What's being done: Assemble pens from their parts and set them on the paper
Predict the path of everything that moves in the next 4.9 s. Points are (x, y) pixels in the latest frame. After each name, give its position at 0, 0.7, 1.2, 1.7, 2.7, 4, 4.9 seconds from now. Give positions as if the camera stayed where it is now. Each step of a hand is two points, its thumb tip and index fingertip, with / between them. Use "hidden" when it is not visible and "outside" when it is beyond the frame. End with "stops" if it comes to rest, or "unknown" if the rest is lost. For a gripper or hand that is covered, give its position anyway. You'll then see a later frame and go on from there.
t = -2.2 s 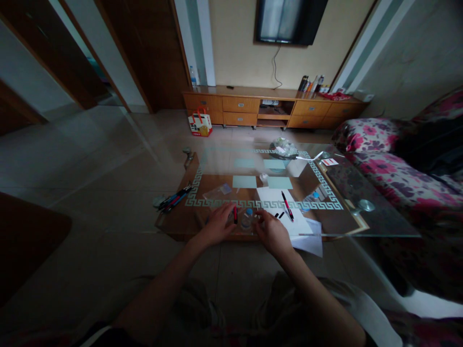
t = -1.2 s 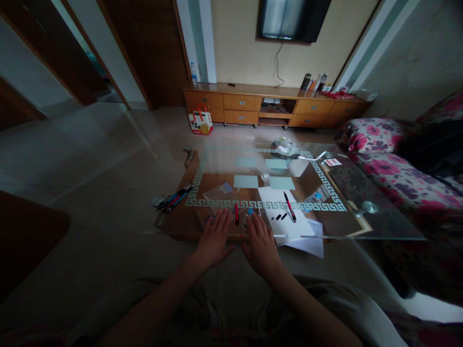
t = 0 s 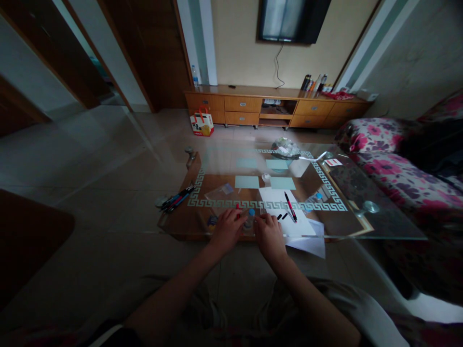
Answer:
red pen barrel: (238, 206) (238, 206) (238, 206) (238, 206) (238, 206) (237, 213) (237, 218)
left hand: (243, 224)/(249, 220) (247, 221)/(248, 222) (240, 219)/(242, 218) (241, 221)/(240, 218) (242, 221)/(242, 219) (240, 229)/(242, 216) (234, 223)/(240, 218)
right hand: (259, 226)/(254, 219) (256, 224)/(253, 224) (253, 219)/(250, 217) (253, 221)/(252, 218) (250, 223)/(249, 220) (254, 219)/(254, 222) (258, 216)/(258, 218)

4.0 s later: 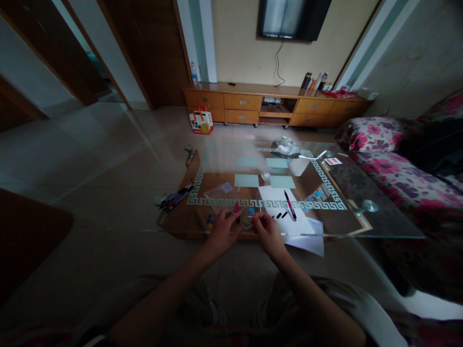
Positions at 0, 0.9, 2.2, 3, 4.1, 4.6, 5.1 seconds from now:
red pen barrel: (237, 211) (237, 216) (246, 221) (248, 218) (240, 217) stops
left hand: (240, 228)/(242, 214) (233, 222)/(239, 217) (248, 229)/(251, 223) (251, 229)/(254, 225) (248, 224)/(245, 222) stops
right hand: (254, 217)/(254, 220) (258, 215)/(257, 217) (259, 219)/(251, 210) (253, 219)/(252, 208) (263, 223)/(262, 226) (262, 223)/(261, 225) (263, 228)/(263, 229)

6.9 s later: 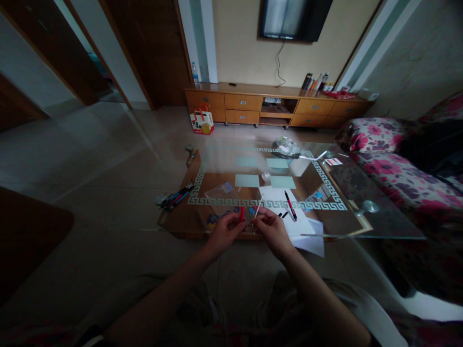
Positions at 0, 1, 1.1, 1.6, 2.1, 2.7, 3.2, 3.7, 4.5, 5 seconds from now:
red pen barrel: (241, 217) (250, 224) (250, 225) (251, 226) (251, 225) (254, 229) (249, 241) (249, 241) (245, 233) (243, 233)
thin pen refill: (257, 211) (260, 213) (261, 213) (261, 212) (262, 212) (259, 216) (252, 225) (250, 218) (245, 214) (243, 214)
left hand: (248, 224)/(246, 222) (252, 233)/(251, 229) (252, 233)/(251, 230) (252, 234)/(252, 230) (252, 233)/(252, 229) (254, 235)/(256, 237) (255, 242)/(254, 228) (255, 243)/(251, 217) (251, 232)/(248, 216) (249, 232)/(246, 218)
right hand: (254, 221)/(255, 212) (266, 210)/(260, 214) (264, 211)/(259, 214) (264, 211)/(260, 213) (268, 208)/(263, 209) (264, 210)/(262, 216) (254, 218)/(253, 222) (250, 222)/(250, 224) (268, 208)/(265, 209) (282, 212)/(279, 204)

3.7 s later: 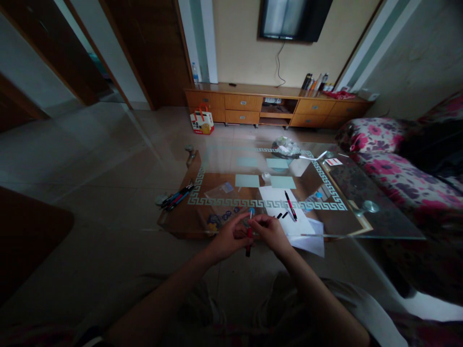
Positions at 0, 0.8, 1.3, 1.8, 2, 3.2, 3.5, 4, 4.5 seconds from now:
red pen barrel: (249, 241) (245, 233) (243, 233) (244, 233) (244, 234) (245, 235) (246, 239) stops
left hand: (254, 243)/(251, 217) (251, 232)/(248, 216) (249, 232)/(246, 218) (250, 232)/(247, 219) (250, 232)/(247, 220) (251, 233)/(248, 221) (253, 239)/(252, 225) stops
right hand: (250, 222)/(250, 224) (268, 208)/(265, 210) (282, 212)/(279, 204) (276, 218)/(272, 209) (273, 218)/(268, 212) (268, 208)/(269, 204) (265, 211)/(266, 205) (261, 213)/(262, 208) (260, 215)/(261, 209)

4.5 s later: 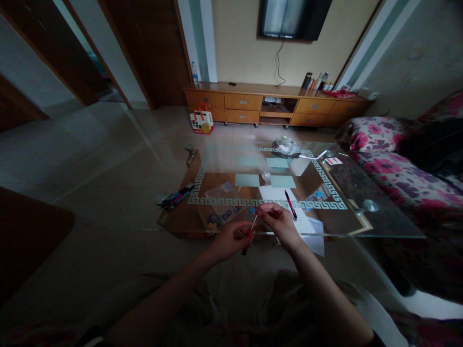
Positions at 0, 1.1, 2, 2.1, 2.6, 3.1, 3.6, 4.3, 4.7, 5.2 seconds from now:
black pen grip section: (285, 214) (285, 214) (285, 214) (285, 214) (285, 214) (285, 214) (284, 214) (271, 205) (264, 210) (263, 212)
right hand: (261, 214)/(261, 208) (255, 221)/(254, 212) (254, 222)/(252, 212) (254, 222)/(252, 212) (289, 199)/(288, 197) (289, 214)/(284, 205) (289, 214)/(284, 210) (279, 204)/(277, 200) (272, 208)/(271, 203) (270, 210)/(268, 205)

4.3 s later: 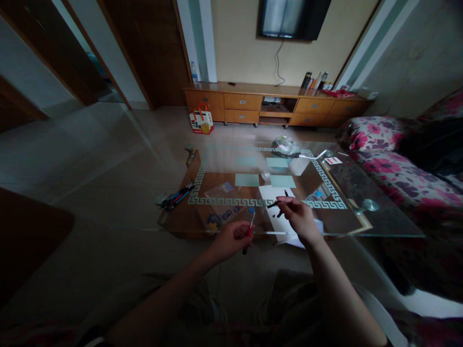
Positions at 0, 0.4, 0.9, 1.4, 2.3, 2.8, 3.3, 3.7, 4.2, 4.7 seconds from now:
red pen barrel: (247, 239) (248, 241) (248, 241) (248, 240) (248, 235) (248, 232) (246, 231) stops
black pen grip section: (273, 204) (266, 209) (265, 211) (263, 216) (257, 225) (257, 225) (257, 226) (258, 226) (258, 223) (257, 227)
left hand: (255, 240)/(254, 230) (256, 242)/(256, 231) (256, 242)/(257, 232) (256, 242)/(257, 232) (255, 240)/(254, 233) (254, 234)/(255, 231) (251, 232)/(255, 228) stops
right hand: (280, 203)/(278, 199) (274, 207)/(272, 202) (272, 209)/(269, 204) (268, 213)/(265, 207) (263, 220)/(261, 218) (262, 222)/(261, 221) (261, 221)/(266, 229) (262, 218)/(264, 232) (258, 226)/(256, 223) (258, 224)/(258, 234)

